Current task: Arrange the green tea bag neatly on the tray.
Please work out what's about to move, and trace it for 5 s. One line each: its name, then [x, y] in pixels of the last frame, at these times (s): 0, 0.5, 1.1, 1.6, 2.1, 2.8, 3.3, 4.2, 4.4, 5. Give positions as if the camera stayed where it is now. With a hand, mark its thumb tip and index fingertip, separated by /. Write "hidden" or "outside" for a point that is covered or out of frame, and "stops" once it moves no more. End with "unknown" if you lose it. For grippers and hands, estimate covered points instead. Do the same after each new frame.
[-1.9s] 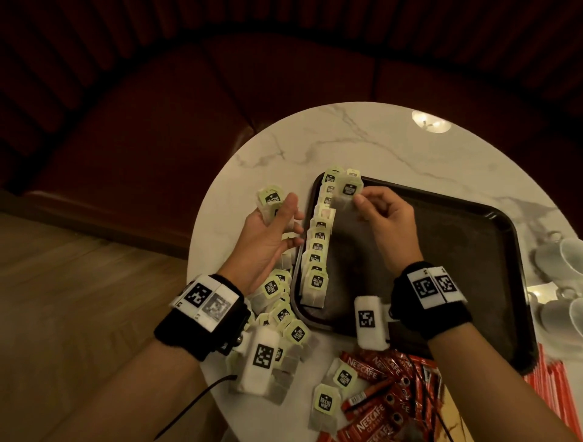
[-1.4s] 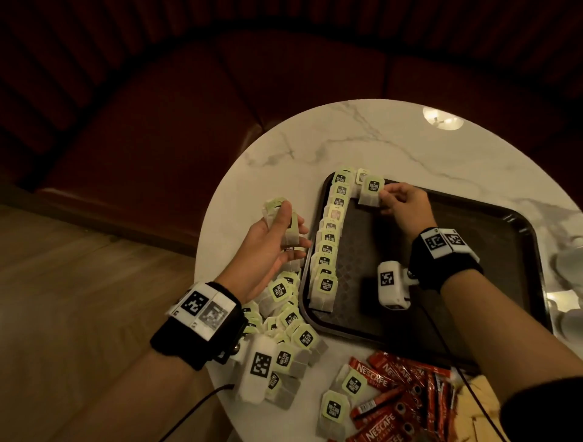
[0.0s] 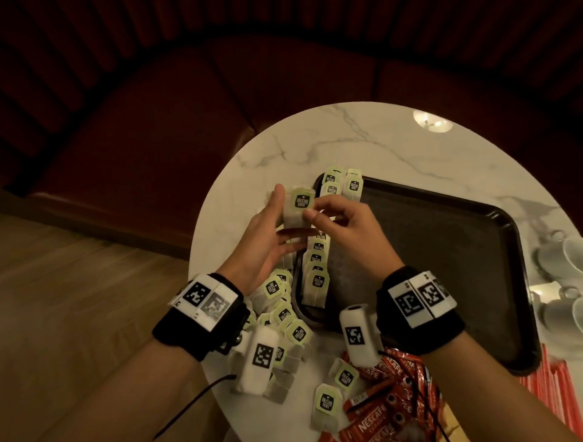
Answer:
green tea bag: [299, 206] [324, 194] [351, 189] [355, 202] [350, 199] stops
green tea bag: hidden [281, 205] [280, 210] [275, 219] [279, 222] [296, 214] [321, 206] [355, 208] stops
bunch of green tea bags: hidden hidden hidden hidden hidden hidden [283, 247] [283, 247] [283, 247] [268, 226]
left hand: [279, 187]/[311, 199] [302, 198]/[309, 206] [298, 201]/[305, 200] [288, 214]/[301, 215] [284, 202]/[303, 214] [292, 194]/[320, 189] [310, 208]/[307, 201] [253, 229]/[256, 225] [262, 239]/[261, 231] [284, 252]/[265, 225]
right hand: [309, 211]/[305, 213] [335, 204]/[328, 194] [352, 212]/[350, 202] [354, 215]/[359, 212] [350, 211]/[358, 208] [312, 227]/[305, 220] [332, 220]/[328, 214] [359, 213]/[374, 209] [338, 216]/[344, 211] [278, 244]/[273, 204]

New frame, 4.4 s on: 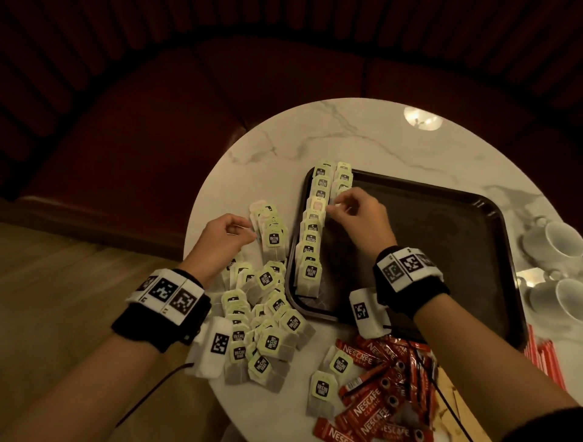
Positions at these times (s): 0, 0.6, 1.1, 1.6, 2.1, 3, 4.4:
bunch of green tea bags: [270, 226] [259, 213] [257, 214] [258, 213] [274, 222] [322, 227] [309, 211]
green tea bag: hidden hidden hidden hidden hidden [322, 229] [331, 197]
left hand: [254, 232]/[253, 224] [277, 245]/[257, 219] [274, 247]/[254, 215] [273, 230]/[259, 204] [299, 186]/[309, 196] [330, 239]/[338, 217] [325, 213]/[324, 202]
right hand: [329, 207]/[334, 202] [270, 237]/[265, 198] [268, 245]/[263, 211] [266, 240]/[271, 223] [281, 234]/[272, 207] [325, 221]/[325, 204] [337, 215]/[333, 201]

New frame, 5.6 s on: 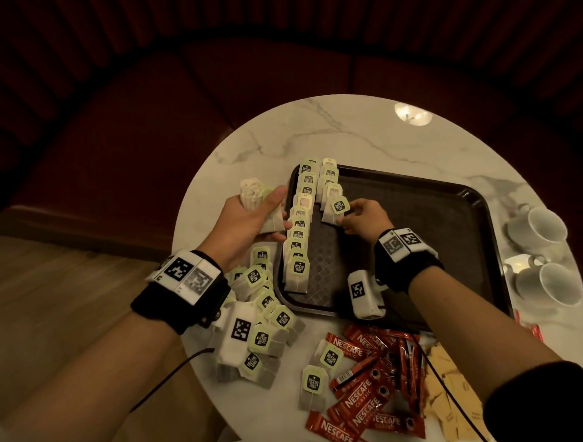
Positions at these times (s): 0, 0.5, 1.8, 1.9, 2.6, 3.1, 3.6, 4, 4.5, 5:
bunch of green tea bags: [261, 202] [260, 202] [266, 200] [265, 199] [267, 199] [267, 195] [268, 184] [262, 177] [269, 183] [263, 195]
green tea bag: [336, 209] [326, 206] [328, 212] [328, 214] [322, 218] stops
green tea bag: hidden hidden hidden hidden [281, 203] [285, 200] [308, 179] [311, 179] [309, 187] [330, 216]
left hand: [284, 185]/[286, 201] [282, 185]/[285, 203] [287, 187]/[289, 201] [286, 187]/[289, 202] [279, 172]/[294, 199] [277, 171]/[297, 193] [293, 178]/[298, 178] [292, 173]/[295, 167] [298, 183]/[299, 181] [286, 181]/[289, 188]
right hand: [334, 220]/[340, 210] [325, 216]/[329, 208] [331, 213]/[334, 212] [329, 216]/[333, 213] [326, 194]/[328, 191] [296, 204]/[292, 204] [314, 198]/[313, 184] [317, 202]/[317, 187] [319, 200]/[317, 195] [333, 229]/[333, 230]

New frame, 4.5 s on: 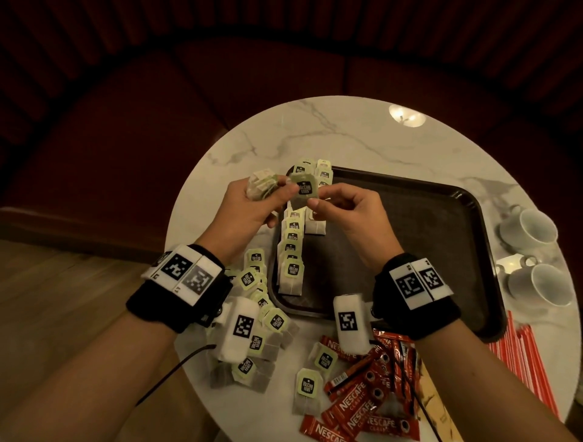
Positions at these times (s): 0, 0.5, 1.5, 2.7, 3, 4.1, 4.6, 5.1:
bunch of green tea bags: [262, 185] [256, 197] [265, 196] [257, 186] [258, 184] [264, 187] [269, 192] [269, 193]
green tea bag: [303, 190] [325, 218] hidden [313, 234] stops
green tea bag: hidden hidden [271, 212] [302, 186] [306, 191] [309, 187] [308, 192] [309, 198]
left hand: [292, 185]/[292, 183] [279, 183]/[283, 190] [241, 161]/[292, 193] [286, 186]/[281, 183] [287, 183]/[284, 182] [291, 181]/[295, 183] [300, 190]/[300, 198] [299, 194]/[303, 198]
right hand: [313, 202]/[311, 197] [328, 231]/[328, 231] [278, 213]/[284, 216] [307, 199]/[307, 187] [304, 207]/[300, 191] [312, 195]/[306, 202] [319, 195]/[316, 202] [333, 195]/[320, 193]

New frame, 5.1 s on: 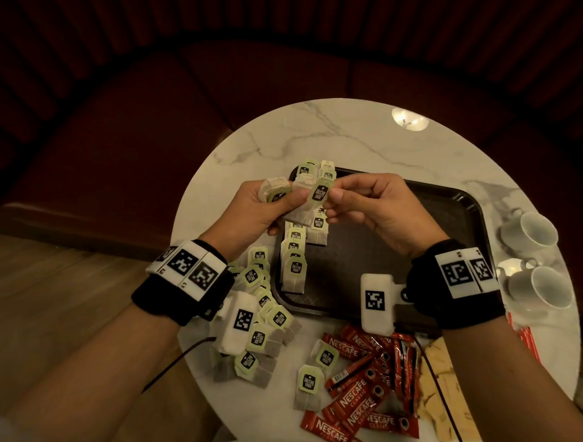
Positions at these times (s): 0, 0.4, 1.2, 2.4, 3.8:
bunch of green tea bags: [275, 190] [277, 191] [285, 197] [271, 180] [273, 176]
green tea bag: [313, 196] [314, 197] [317, 199] [308, 180] [308, 192]
left hand: [305, 192]/[308, 196] [305, 193]/[308, 195] [316, 212]/[320, 210] [298, 177]/[306, 176] [297, 177]/[312, 171]
right hand: [337, 194]/[325, 191] [334, 189]/[322, 188] [329, 191]/[320, 196] [310, 207]/[312, 187] [320, 192]/[308, 192]

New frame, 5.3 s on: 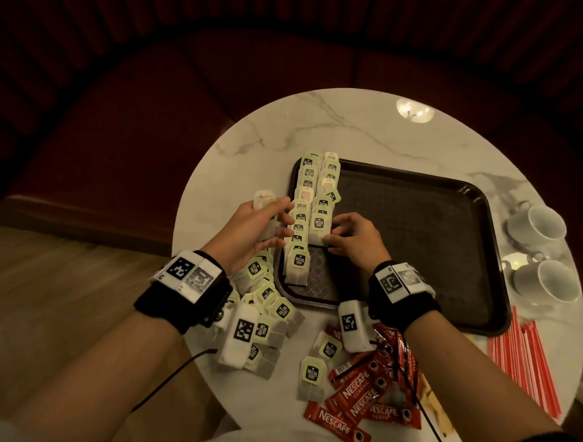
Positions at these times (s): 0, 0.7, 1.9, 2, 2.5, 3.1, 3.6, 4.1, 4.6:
bunch of green tea bags: [265, 202] [274, 201] [264, 187] [264, 187] hidden hidden hidden hidden hidden
green tea bag: hidden [286, 216] [312, 195] [313, 195] [327, 231] [319, 238] [319, 247] hidden hidden
green tea bag: hidden hidden hidden hidden [263, 204] [278, 209] [305, 213] [323, 234] [317, 235]
left hand: [288, 196]/[294, 204] [287, 193]/[306, 188] [298, 189]/[297, 188] [298, 188]/[300, 188] [261, 198]/[279, 205] [276, 200]/[285, 205] [295, 205]/[308, 204] [281, 239]/[288, 232] [305, 248]/[310, 233]
right hand: [325, 238]/[331, 224] [302, 215]/[297, 212] [317, 213]/[320, 198] [318, 212]/[318, 201] [330, 240]/[331, 239] [324, 222]/[325, 220] [316, 220]/[307, 217] [332, 240]/[325, 238] [323, 244]/[318, 234]

